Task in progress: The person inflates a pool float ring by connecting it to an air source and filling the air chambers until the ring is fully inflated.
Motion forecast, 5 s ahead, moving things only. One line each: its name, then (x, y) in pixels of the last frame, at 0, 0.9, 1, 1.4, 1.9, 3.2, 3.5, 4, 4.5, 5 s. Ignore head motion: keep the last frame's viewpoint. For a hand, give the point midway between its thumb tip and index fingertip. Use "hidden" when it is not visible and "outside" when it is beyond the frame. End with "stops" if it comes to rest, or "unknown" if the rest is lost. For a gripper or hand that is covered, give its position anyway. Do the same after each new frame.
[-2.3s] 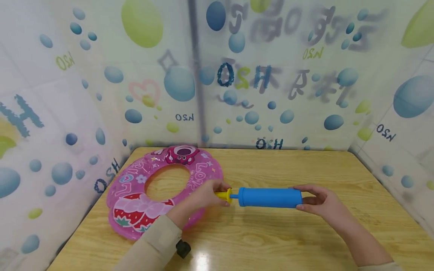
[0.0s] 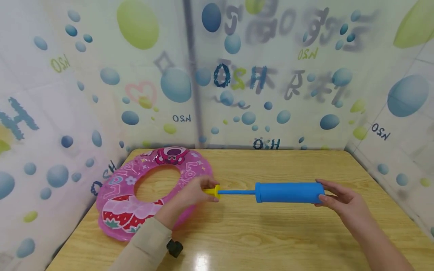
blue hand air pump: (283, 193) (260, 196) (256, 196) (258, 190) (285, 189) (260, 192) (275, 188) (294, 190) (270, 192) (267, 190)
pink inflatable swim ring: (153, 193) (156, 195) (158, 196) (158, 195) (151, 192) (160, 196) (155, 195) (149, 194) (156, 197) (161, 197)
left hand: (215, 191) (222, 195) (223, 196) (221, 191) (212, 189) (226, 191) (220, 186) (213, 187) (225, 190) (230, 189)
right hand: (314, 187) (288, 191) (283, 191) (287, 184) (317, 185) (289, 189) (306, 185) (327, 187) (299, 190) (298, 188)

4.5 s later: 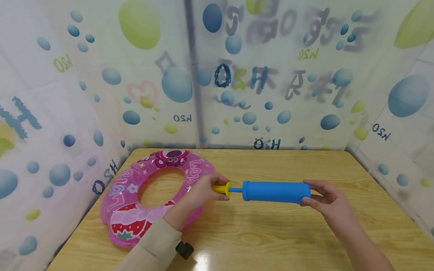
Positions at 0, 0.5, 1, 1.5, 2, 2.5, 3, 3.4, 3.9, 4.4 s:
blue hand air pump: (271, 192) (268, 190) (297, 194) (281, 197) (260, 197) (280, 190) (288, 192) (266, 194) (264, 190) (284, 196)
pink inflatable swim ring: (157, 196) (162, 196) (153, 195) (156, 195) (160, 198) (149, 197) (147, 196) (152, 197) (153, 197) (147, 194)
left hand: (225, 190) (230, 189) (219, 188) (225, 192) (230, 193) (217, 186) (215, 186) (225, 190) (224, 188) (216, 191)
right hand: (299, 189) (298, 187) (331, 191) (313, 194) (289, 194) (311, 186) (321, 190) (294, 192) (292, 187) (315, 194)

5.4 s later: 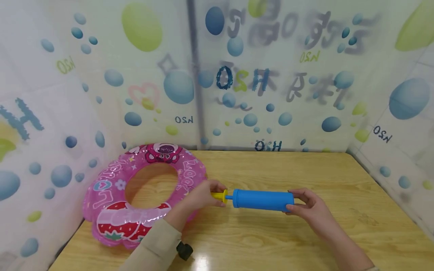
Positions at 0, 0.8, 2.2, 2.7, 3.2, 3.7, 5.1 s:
blue hand air pump: (258, 199) (268, 193) (263, 197) (256, 198) (281, 192) (303, 191) (265, 187)
pink inflatable swim ring: (145, 194) (151, 195) stops
right hand: (285, 197) (297, 189) (292, 194) (282, 195) (310, 186) (334, 186) (292, 180)

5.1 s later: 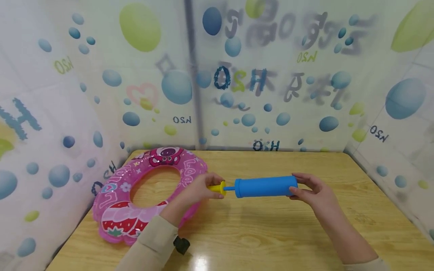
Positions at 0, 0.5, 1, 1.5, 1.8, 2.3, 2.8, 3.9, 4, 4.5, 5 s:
blue hand air pump: (261, 187) (296, 187) (289, 191) (256, 192) (253, 191) (279, 184) (305, 183) (257, 188) (257, 187) (279, 183) (300, 182)
right hand: (288, 179) (327, 181) (320, 187) (282, 188) (279, 185) (307, 178) (339, 176) (283, 182) (284, 181) (309, 176) (332, 174)

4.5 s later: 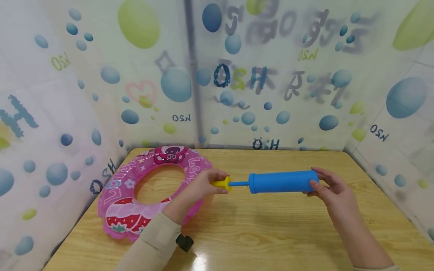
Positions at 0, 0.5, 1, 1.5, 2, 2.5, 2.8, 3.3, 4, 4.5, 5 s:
blue hand air pump: (278, 182) (299, 180) (300, 183) (273, 186) (265, 188) (274, 184) (288, 182) (300, 180) (275, 183) (269, 186) (280, 181)
pink inflatable swim ring: (155, 191) (149, 190) (154, 191) (161, 191) (164, 191) (164, 191) (160, 188) (152, 186) (159, 188) (167, 189) (165, 188)
left hand: (224, 183) (218, 182) (223, 185) (231, 186) (234, 188) (232, 184) (227, 182) (216, 181) (227, 182) (237, 184) (231, 180)
right hand: (308, 174) (331, 172) (333, 175) (301, 179) (291, 182) (303, 177) (320, 174) (336, 173) (304, 177) (296, 181) (311, 175)

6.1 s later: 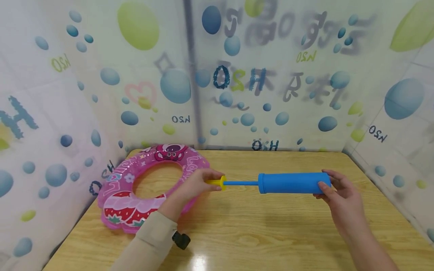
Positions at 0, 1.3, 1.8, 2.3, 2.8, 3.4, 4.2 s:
blue hand air pump: (288, 183) (270, 186) (288, 187) (295, 188) (278, 191) (261, 194) (276, 191)
pink inflatable swim ring: (153, 187) (161, 188) (153, 186) (151, 186) (156, 187) (162, 190) (157, 188)
left hand: (219, 181) (227, 183) (216, 183) (213, 182) (221, 186) (230, 190) (221, 187)
right hand: (318, 176) (298, 183) (319, 184) (325, 186) (306, 189) (288, 192) (304, 188)

